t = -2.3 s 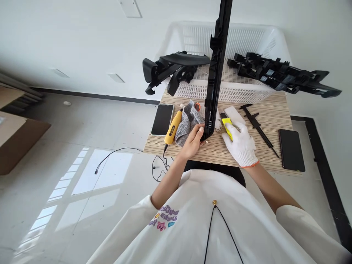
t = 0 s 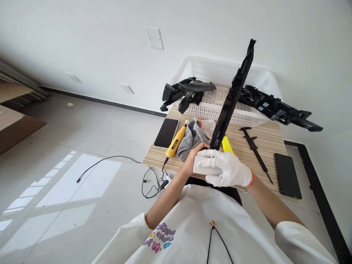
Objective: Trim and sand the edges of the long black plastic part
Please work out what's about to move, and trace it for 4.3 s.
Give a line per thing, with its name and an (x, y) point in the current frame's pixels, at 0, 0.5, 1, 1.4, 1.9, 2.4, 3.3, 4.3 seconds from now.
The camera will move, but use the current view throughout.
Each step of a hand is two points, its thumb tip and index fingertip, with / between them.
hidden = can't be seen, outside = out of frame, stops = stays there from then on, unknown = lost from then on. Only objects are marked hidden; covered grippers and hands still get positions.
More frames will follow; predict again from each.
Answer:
long black plastic part: (234, 95) (230, 95) (226, 100) (227, 96) (226, 101) (227, 102) (230, 91) (218, 97)
white and gray sanding block: (207, 165) (212, 160) (228, 149) (216, 151) (218, 159) (226, 153) (222, 148) (224, 148)
left hand: (211, 160)/(209, 152) (212, 158)/(205, 151) (205, 141)/(205, 147) (203, 139)/(203, 144) (204, 145)/(205, 146) (210, 150)/(204, 148) (195, 146)/(206, 148) (207, 145)/(207, 157)
right hand: (212, 171)/(200, 160) (211, 169)/(202, 151) (220, 157)/(223, 145) (213, 157)/(213, 146) (216, 169)/(211, 151) (225, 152)/(227, 145) (212, 147)/(209, 148) (213, 148)/(211, 148)

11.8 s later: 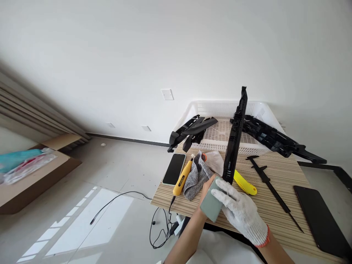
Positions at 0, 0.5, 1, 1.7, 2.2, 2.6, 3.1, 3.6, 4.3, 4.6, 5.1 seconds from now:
long black plastic part: hidden hidden (225, 137) (231, 138) (231, 139) (229, 139) (227, 139) (227, 138) (230, 137) (226, 141) (226, 160)
white and gray sanding block: (215, 200) (217, 195) (227, 187) (224, 177) (220, 183) (214, 186) (216, 190) (217, 189) (223, 185) (222, 188) (236, 184)
right hand: (228, 200)/(213, 192) (214, 207)/(216, 190) (220, 204)/(219, 186) (218, 195)/(217, 178) (216, 200)/(214, 183) (213, 198)/(213, 180) (216, 200)/(215, 182) (217, 199)/(216, 182) (223, 200)/(219, 182) (223, 202)/(219, 183) (235, 196)/(234, 180)

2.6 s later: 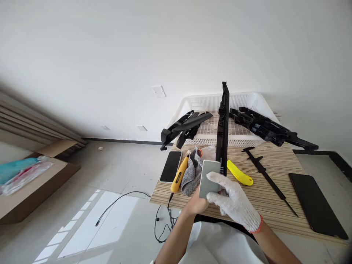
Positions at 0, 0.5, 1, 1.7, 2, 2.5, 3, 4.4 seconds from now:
long black plastic part: (223, 132) (221, 133) (220, 131) (224, 130) (220, 134) (221, 153) (212, 154) (208, 168)
white and gray sanding block: (210, 180) (211, 183) (213, 182) (218, 178) (218, 181) (231, 176) (249, 188) (244, 183)
left hand: (222, 192)/(224, 194) (224, 193)/(224, 190) (226, 191)/(225, 187) (227, 195)/(224, 182) (227, 201)/(223, 181) (237, 193)/(235, 184) (219, 173)/(216, 172) (216, 184)/(210, 181)
right hand: (209, 191)/(208, 174) (212, 193)/(211, 175) (213, 192)/(212, 175) (219, 193)/(215, 175) (218, 194)/(215, 177) (230, 188)/(229, 172) (244, 188)/(241, 178) (229, 192)/(230, 186)

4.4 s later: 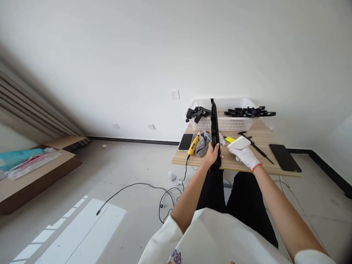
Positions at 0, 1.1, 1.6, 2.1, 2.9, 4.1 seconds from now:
long black plastic part: (215, 134) (221, 129) (221, 130) stops
white and gray sanding block: (239, 144) (223, 143) (220, 142) (222, 144) (223, 142) (230, 142)
left hand: (221, 143)/(216, 145) (223, 150)/(219, 144) (223, 151)/(219, 145) (224, 151)/(221, 145) (225, 152)/(222, 144) (222, 145)/(221, 144)
right hand: (229, 150)/(230, 150) (219, 145)/(220, 149) (218, 146)/(218, 151) (219, 145)/(218, 150) (218, 147)/(216, 145) (225, 149)/(224, 151)

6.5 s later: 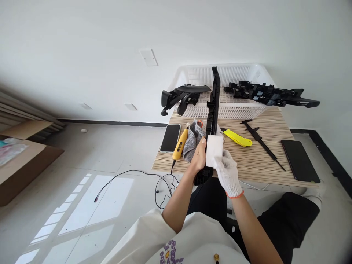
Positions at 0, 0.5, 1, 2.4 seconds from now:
white and gray sanding block: (215, 150) (219, 142) (220, 145) (221, 142)

